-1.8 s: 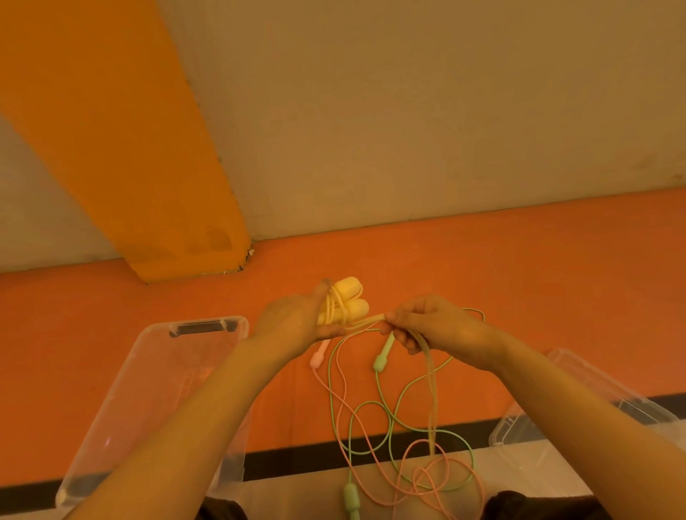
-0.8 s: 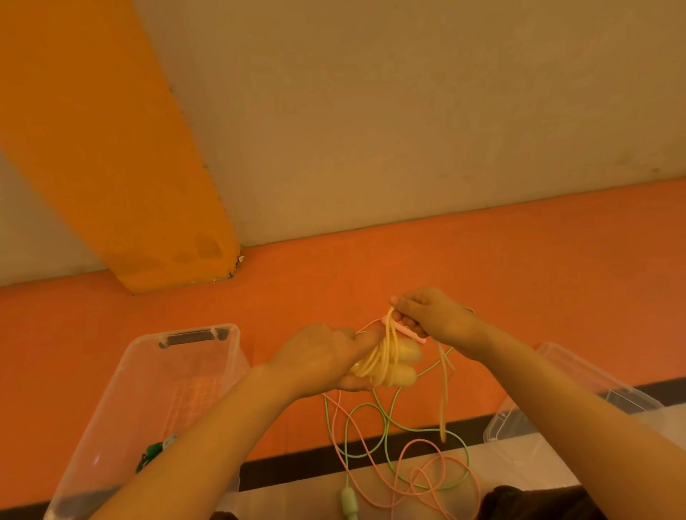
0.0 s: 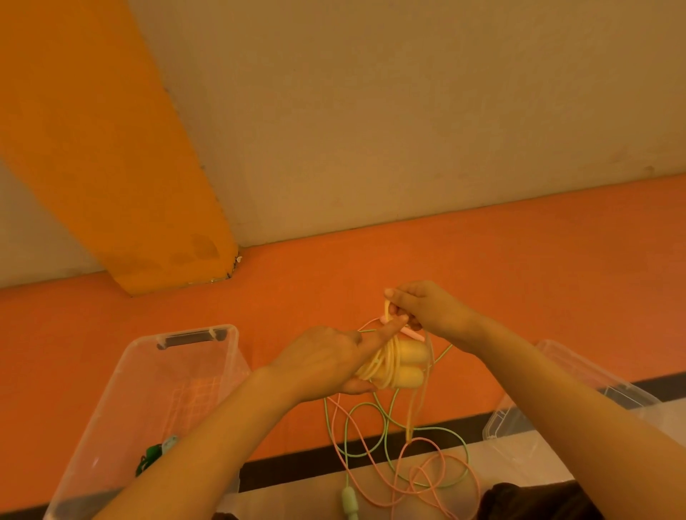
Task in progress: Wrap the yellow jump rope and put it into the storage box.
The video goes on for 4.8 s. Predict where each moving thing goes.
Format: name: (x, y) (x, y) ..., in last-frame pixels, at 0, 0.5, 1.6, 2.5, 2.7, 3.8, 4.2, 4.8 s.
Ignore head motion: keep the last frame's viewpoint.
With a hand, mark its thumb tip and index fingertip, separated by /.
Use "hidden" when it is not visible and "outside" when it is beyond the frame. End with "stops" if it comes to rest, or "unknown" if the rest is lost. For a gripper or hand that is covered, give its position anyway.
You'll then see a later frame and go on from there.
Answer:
yellow jump rope: (391, 362) (378, 355) (348, 321) (336, 288) (334, 280) (326, 274) (324, 270) (332, 277)
left hand: (387, 382)/(406, 314) (374, 366)/(398, 314) (346, 335)/(355, 279) (340, 310)/(334, 257) (337, 302)/(328, 251) (328, 289)/(311, 247) (327, 285)/(312, 246) (335, 289)/(319, 250)
right hand: (384, 289)/(392, 316) (391, 301)/(406, 322) (416, 292)/(412, 312) (398, 304)/(393, 315) (385, 315)/(382, 325) (360, 327)/(352, 341) (368, 320)/(354, 327) (356, 338)/(348, 351)

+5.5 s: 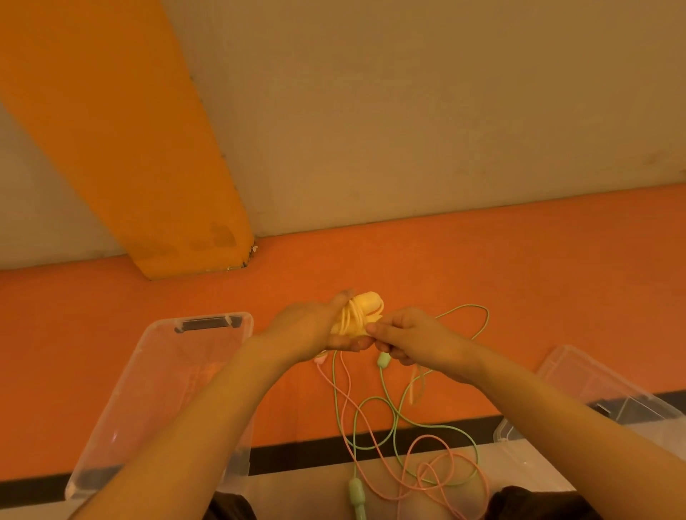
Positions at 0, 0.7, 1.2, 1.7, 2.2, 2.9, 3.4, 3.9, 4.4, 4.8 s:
yellow jump rope: (356, 315) (371, 334) (391, 361) (403, 351) (410, 354) (381, 323) (369, 307) (357, 295) stops
left hand: (365, 341)/(356, 283) (370, 357)/(356, 311) (385, 383)/(371, 336) (401, 377)/(388, 318) (411, 379)/(422, 301) (380, 345)/(374, 283) (371, 328)/(358, 271) (364, 312)/(343, 265) stops
right hand: (363, 326)/(366, 351) (389, 284)/(388, 311) (389, 288)/(407, 309) (395, 287)/(415, 309) (400, 291)/(421, 310) (419, 295)/(426, 318) (414, 294)/(414, 317) (405, 312)/(395, 328) (400, 316)/(391, 332) (400, 318)/(391, 333)

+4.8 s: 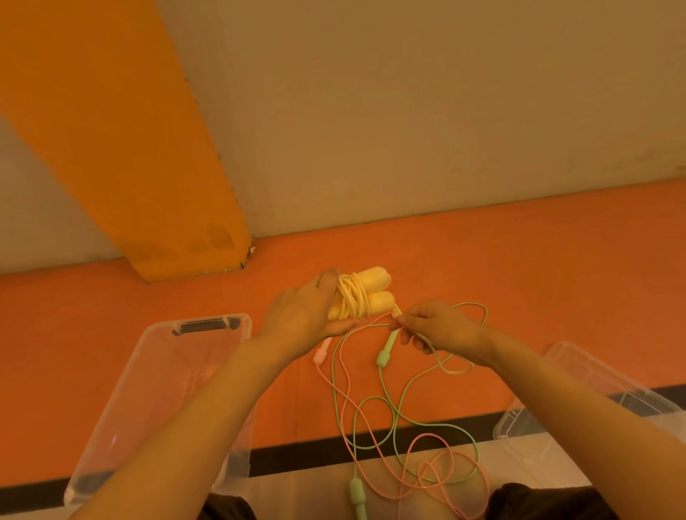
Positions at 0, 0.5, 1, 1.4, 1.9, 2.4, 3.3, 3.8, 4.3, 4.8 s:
yellow jump rope: (355, 296) (355, 300) (352, 291) (347, 292) (353, 286) (346, 294) (355, 310) (357, 315) (368, 323) (368, 321)
left hand: (359, 316)/(341, 265) (359, 321)/(342, 271) (355, 311)/(335, 268) (353, 308)/(330, 273) (360, 304)/(335, 270) (351, 308)/(326, 281) (360, 343)/(337, 289) (362, 341)/(341, 286) (376, 351)/(353, 293) (378, 343)/(356, 297)
right hand: (398, 317)/(389, 332) (396, 329)/(387, 339) (396, 326)/(389, 341) (373, 339)/(372, 358) (366, 355)/(381, 371) (348, 352)/(364, 373) (364, 330)/(370, 344) (370, 329)/(376, 337) (380, 307)/(385, 325) (382, 307)/(387, 324)

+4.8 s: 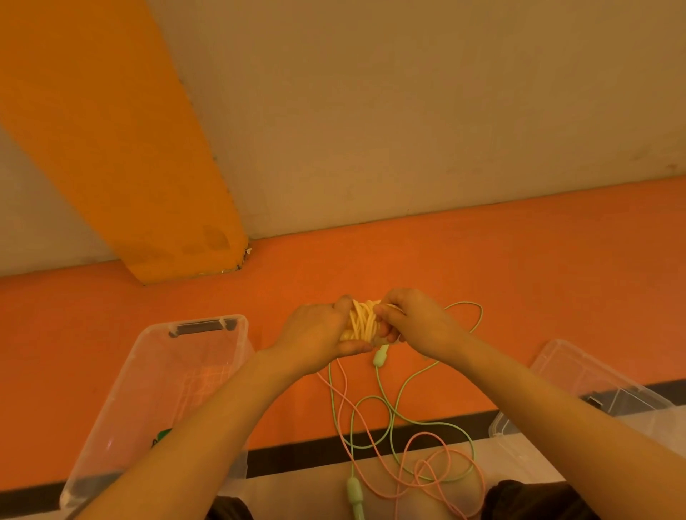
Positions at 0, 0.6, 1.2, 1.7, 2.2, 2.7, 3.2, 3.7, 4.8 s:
yellow jump rope: (362, 321) (357, 316) (346, 304) (344, 305) (346, 309) (335, 292) (329, 289) (335, 290) (328, 281)
left hand: (373, 342)/(351, 297) (367, 335)/(341, 305) (353, 322)/(326, 288) (352, 326)/(324, 293) (348, 327)/(325, 295) (343, 308)/(316, 278) (338, 303)/(309, 277) (346, 305)/(316, 278) (341, 295)/(312, 279)
right hand: (376, 306)/(381, 324) (375, 301)/(377, 320) (376, 318)/(372, 333) (376, 324)/(378, 345) (370, 319)/(371, 340) (376, 321)/(375, 341) (364, 333)/(360, 351) (356, 365)/(346, 365) (344, 321)/(338, 341)

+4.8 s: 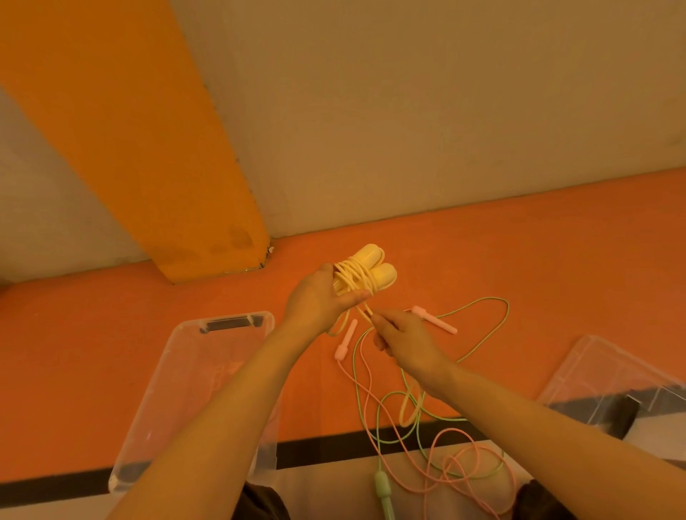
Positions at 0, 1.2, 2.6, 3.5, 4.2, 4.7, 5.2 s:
yellow jump rope: (357, 277) (360, 280) (358, 285) (350, 276) (346, 276) (342, 271) (353, 277)
right hand: (374, 316)/(369, 336) (334, 333)/(356, 342) (372, 329)/(377, 340) (380, 329)/(375, 336) (399, 372)/(415, 375) (414, 361)/(418, 360) (388, 324)/(388, 320)

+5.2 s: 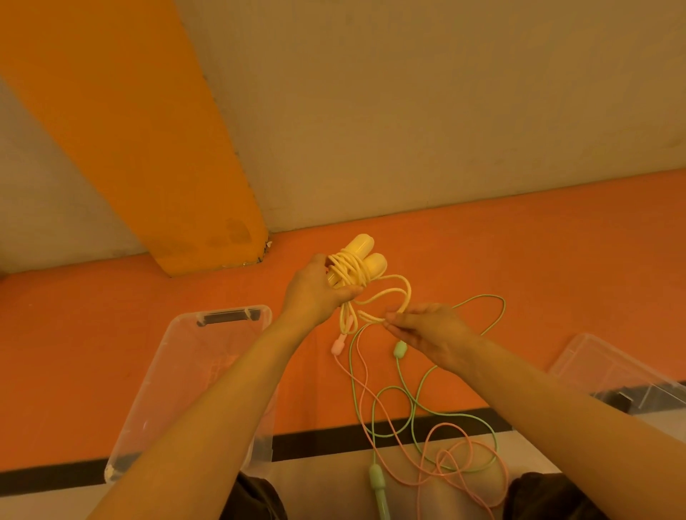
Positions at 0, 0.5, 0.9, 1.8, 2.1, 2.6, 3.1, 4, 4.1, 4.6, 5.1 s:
yellow jump rope: (350, 271) (353, 274) (347, 270) (349, 272) (351, 274) (355, 274) (352, 276) (353, 279) (354, 280) (359, 282) (361, 283)
left hand: (362, 288)/(334, 265) (365, 289)/(337, 265) (358, 285)/(331, 262) (362, 286)/(333, 265) (364, 288)/(335, 265) (369, 288)/(339, 265) (367, 289)/(336, 267) (369, 292)/(337, 272) (369, 294)/(337, 272) (373, 298)/(340, 273) (374, 301)/(344, 273)
right hand: (385, 319)/(385, 314) (383, 319)/(378, 312) (378, 320)/(375, 311) (379, 314)/(374, 306) (379, 319)/(374, 311) (374, 323)/(370, 317) (369, 324)/(360, 320) (367, 332)/(359, 329) (372, 323)/(366, 320) (374, 320)/(371, 312) (373, 322)/(367, 320)

